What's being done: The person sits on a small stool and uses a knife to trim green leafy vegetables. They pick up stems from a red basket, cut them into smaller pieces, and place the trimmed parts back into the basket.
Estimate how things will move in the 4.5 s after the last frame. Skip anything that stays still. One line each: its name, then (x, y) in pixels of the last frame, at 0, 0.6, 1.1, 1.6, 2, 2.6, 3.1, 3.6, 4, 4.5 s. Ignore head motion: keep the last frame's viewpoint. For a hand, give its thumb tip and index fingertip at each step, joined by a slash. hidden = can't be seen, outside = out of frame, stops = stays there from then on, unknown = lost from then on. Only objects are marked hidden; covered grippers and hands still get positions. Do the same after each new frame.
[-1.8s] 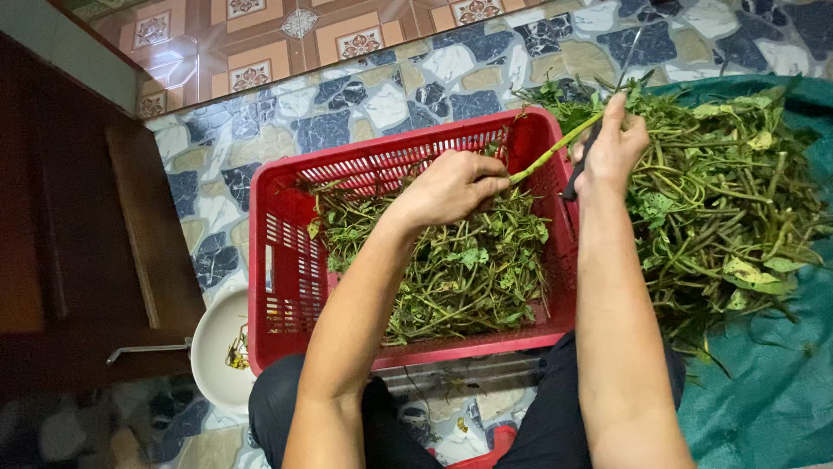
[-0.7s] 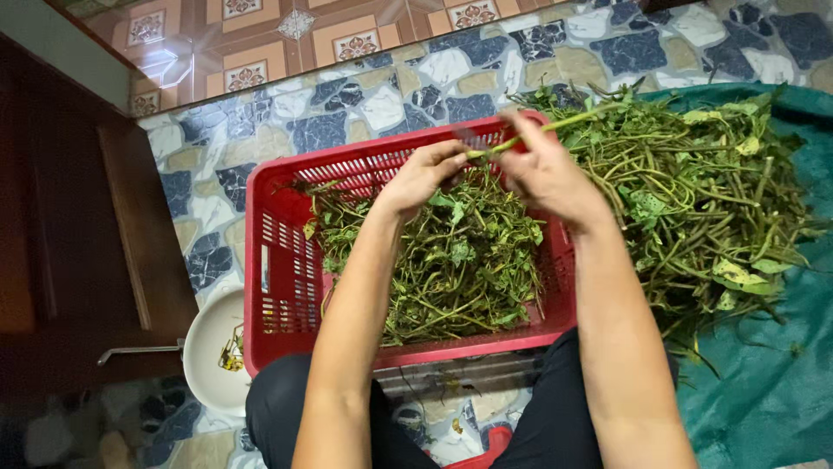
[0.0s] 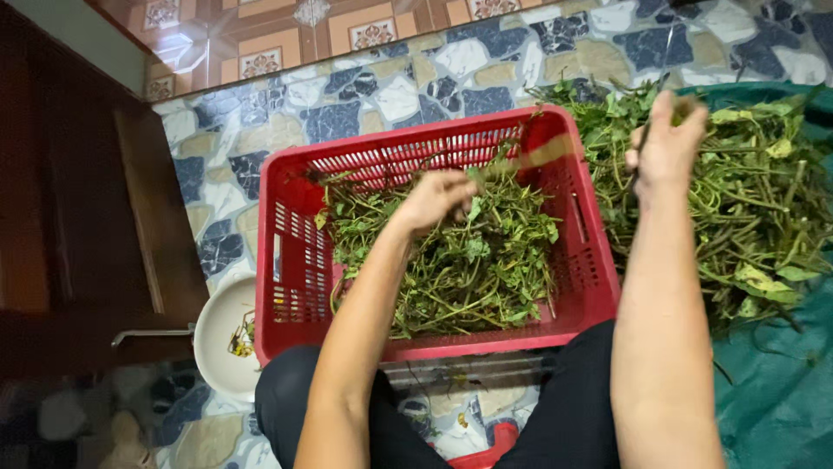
black-handled kitchen knife: (649, 128) (583, 114) (557, 143) (533, 136) (608, 105) (520, 126) (535, 150) (613, 122) (541, 122) (526, 132)
long curved green stem: (523, 162) (562, 107) (519, 77) (485, 134) (481, 153) (506, 159) (519, 131) hidden hidden hidden
long olive-green stem with small leaves: hidden hidden hidden hidden hidden hidden hidden hidden (440, 113) (519, 130)
left hand: (470, 190)/(476, 195) (509, 172)/(514, 167) (473, 112)/(481, 118) (451, 167)/(463, 169) (444, 176)/(460, 183) (481, 174)/(490, 175) (476, 149)/(479, 146) (439, 192)/(430, 189) (436, 85)/(439, 83) (503, 168)/(511, 163)
right hand: (664, 90)/(672, 95) (597, 100)/(569, 110) (553, 116)/(545, 111) (530, 134)/(530, 140) (602, 109)/(657, 85) (521, 130)/(530, 131) (534, 117)/(519, 124) (618, 101)/(674, 98) (542, 123)/(540, 91) (531, 138)/(519, 116)

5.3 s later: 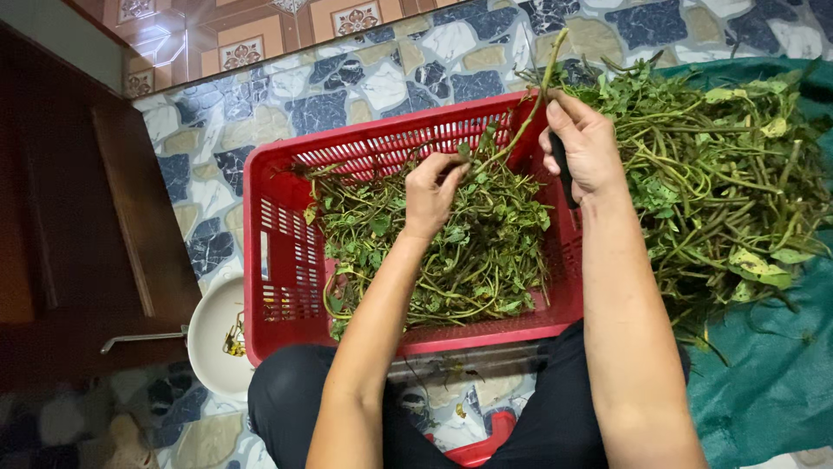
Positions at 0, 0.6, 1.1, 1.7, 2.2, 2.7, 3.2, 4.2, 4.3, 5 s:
black-handled kitchen knife: (551, 128) (546, 134) (542, 97) (518, 106) (468, 171) (525, 111) (634, 81) (622, 100) (619, 105) (504, 152)
long olive-green stem with small leaves: (527, 124) (522, 128) (492, 71) (479, 127) (482, 153) (487, 148) (484, 168) hidden hidden hidden
left hand: (466, 166)/(463, 161) (431, 171)/(420, 161) (457, 105)/(466, 109) (442, 162)/(445, 151) (439, 165)/(456, 158) (460, 179)/(473, 188) (460, 183)/(479, 195) (437, 175)/(440, 170) (431, 199)/(427, 192) (413, 324)/(410, 314)
right hand: (548, 106)/(540, 93) (545, 114)/(538, 98) (539, 111)/(548, 76) (516, 124)/(524, 88) (476, 174)/(478, 149) (531, 117)/(533, 119) (628, 82)/(692, 69) (611, 99)/(706, 63) (606, 102)/(689, 58) (486, 155)/(498, 130)

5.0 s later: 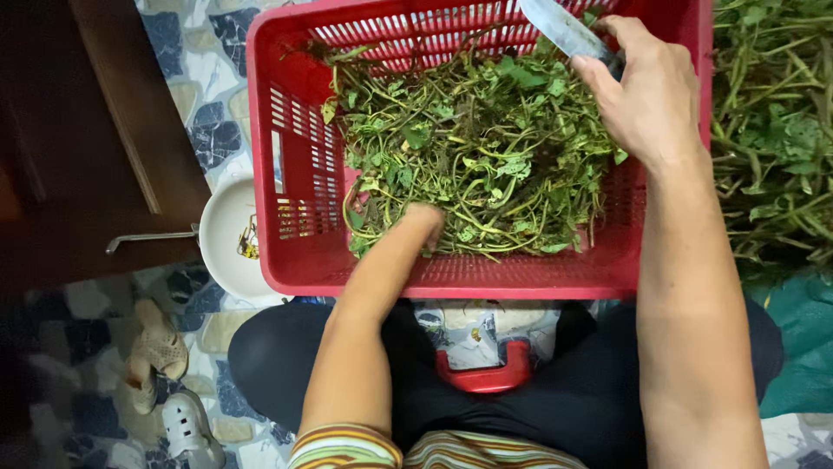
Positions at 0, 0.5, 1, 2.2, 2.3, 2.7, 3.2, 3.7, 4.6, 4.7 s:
black-handled kitchen knife: (605, 60) (600, 71) (614, 72) (627, 23) outside (608, 55) outside outside (684, 51) (678, 72)
thick brownish-green stem: hidden hidden (545, 83) (630, 53) (584, 105) (585, 5) outside hidden hidden hidden
thin leafy vine stem: hidden hidden hidden hidden hidden hidden hidden (558, 17) (564, 45) (564, 46)
left hand: (431, 244)/(429, 232) (486, 178)/(476, 190) (580, 34)/(591, 43) (588, 92)/(597, 94) (595, 92)/(602, 92) outside (543, 155)/(538, 129) (563, 43)/(567, 39) (567, 41)/(574, 33) (565, 41)/(571, 32)
right hand: (577, 63)/(604, 22) (574, 75)/(596, 39) (617, 38)/(590, 17) (642, 45)/(663, 32) outside (615, 65)/(609, 37) (827, 0)/outside outside (715, 39)/outside (691, 47)/(646, 7)

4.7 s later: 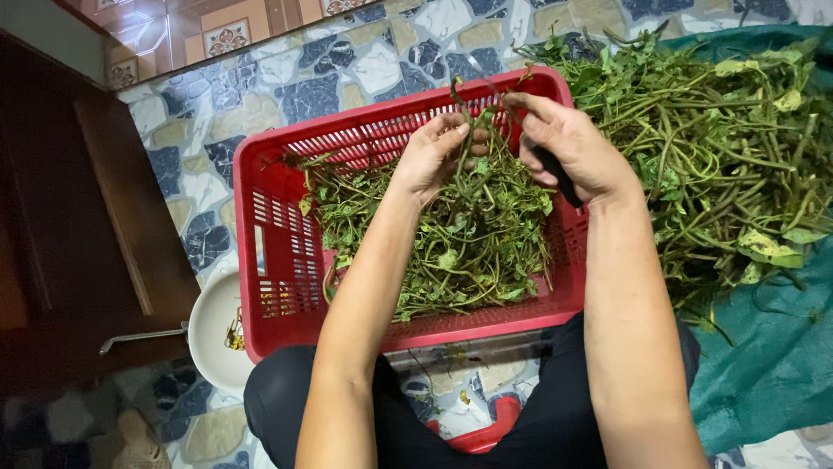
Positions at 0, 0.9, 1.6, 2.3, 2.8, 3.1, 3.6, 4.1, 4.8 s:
black-handled kitchen knife: (531, 135) (558, 109) (599, 100) (630, 96) (600, 94) (571, 114) (578, 109) (558, 121) (519, 100)
thin leafy vine stem: (466, 130) (507, 128) (562, 95) hidden hidden hidden hidden hidden hidden
arched green stem with pale leaf: hidden hidden hidden hidden hidden (479, 84) (479, 88) (512, 91) (502, 130)
left hand: (465, 127)/(470, 121) (474, 154)/(482, 149) (439, 160)/(442, 160) (493, 212)/(473, 191) (463, 136)/(458, 136) (419, 98)/(428, 102) (420, 117)/(424, 117) (472, 129)/(471, 117) (487, 152)/(504, 158)
right hand: (525, 119)/(502, 100) (563, 93)/(542, 93) (610, 79)/(585, 84) (662, 68)/(640, 85) (620, 67)/(592, 71) (576, 80)/(559, 74) (601, 83)/(555, 74) (571, 97)/(543, 87) (528, 106)/(544, 108)

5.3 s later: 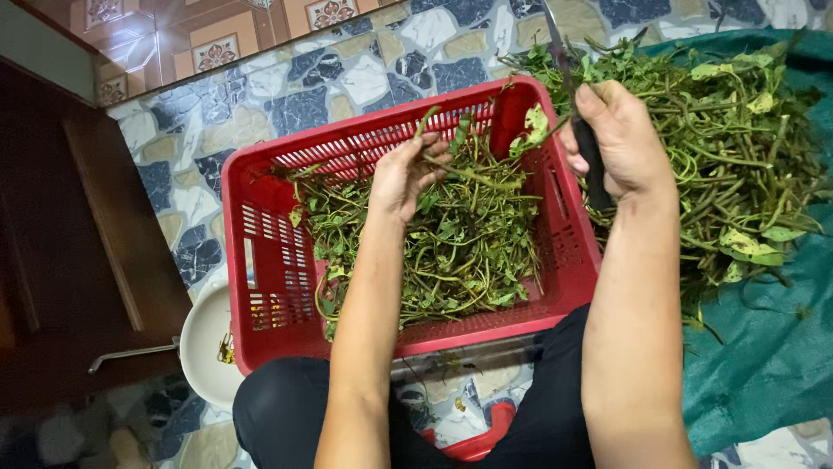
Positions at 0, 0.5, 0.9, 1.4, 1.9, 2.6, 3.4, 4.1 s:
black-handled kitchen knife: (577, 111) (544, 147) (542, 143) (584, 116) (582, 105) (550, 123) (504, 146) (464, 150)
arched green stem with pale leaf: (540, 135) (521, 152) (516, 89) (535, 141) hidden hidden hidden hidden
long dark branched stem: hidden hidden hidden hidden hidden (462, 113) (449, 126) (452, 134)
left hand: (417, 139)/(434, 137) (416, 127)/(417, 122) (528, 99)/(527, 74) (486, 172)/(464, 138) (462, 207)/(463, 197) (411, 114)/(414, 115) (402, 153)/(402, 142) (435, 157)/(445, 159)
right hand: (579, 88)/(576, 99) (546, 125)/(544, 138) (556, 126)/(539, 142) (608, 87)/(592, 100) (582, 81)/(621, 53) (549, 104)/(533, 87) (508, 134)/(491, 110) (463, 166)/(471, 99)

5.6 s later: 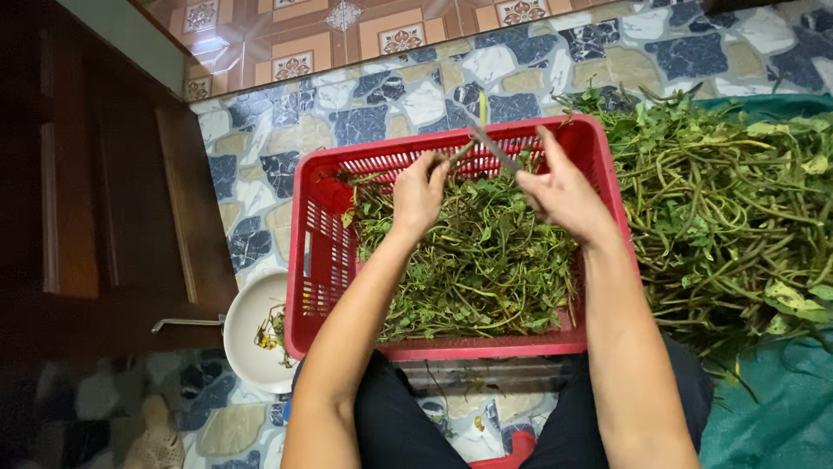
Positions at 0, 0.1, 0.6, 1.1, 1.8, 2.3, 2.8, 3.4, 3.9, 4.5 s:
black-handled kitchen knife: (512, 167) (499, 179) (528, 152) (494, 190) (548, 143) (663, 107) (513, 164) (540, 165) (547, 149) (492, 185)
long dark branched stem: (462, 151) (485, 160) (493, 162) (497, 176) (501, 190) (453, 208) (453, 212) (448, 203) (497, 167) (524, 170)
left hand: (443, 165)/(443, 163) (456, 177)/(458, 177) (453, 186)/(461, 182) (468, 187)/(479, 189) (498, 196)/(496, 205) (466, 173)/(474, 184) (468, 169)/(477, 182) (466, 160)/(473, 175) (482, 201)/(484, 204) (474, 191)/(479, 194)
right hand: (521, 181)/(539, 134) (506, 195)/(518, 134) (531, 166)/(539, 145) (497, 196)/(501, 167) (552, 133)/(551, 146) (651, 120)/(741, 102) (501, 171)/(514, 116) (533, 159)/(532, 133) (556, 137)/(539, 149) (494, 194)/(497, 145)

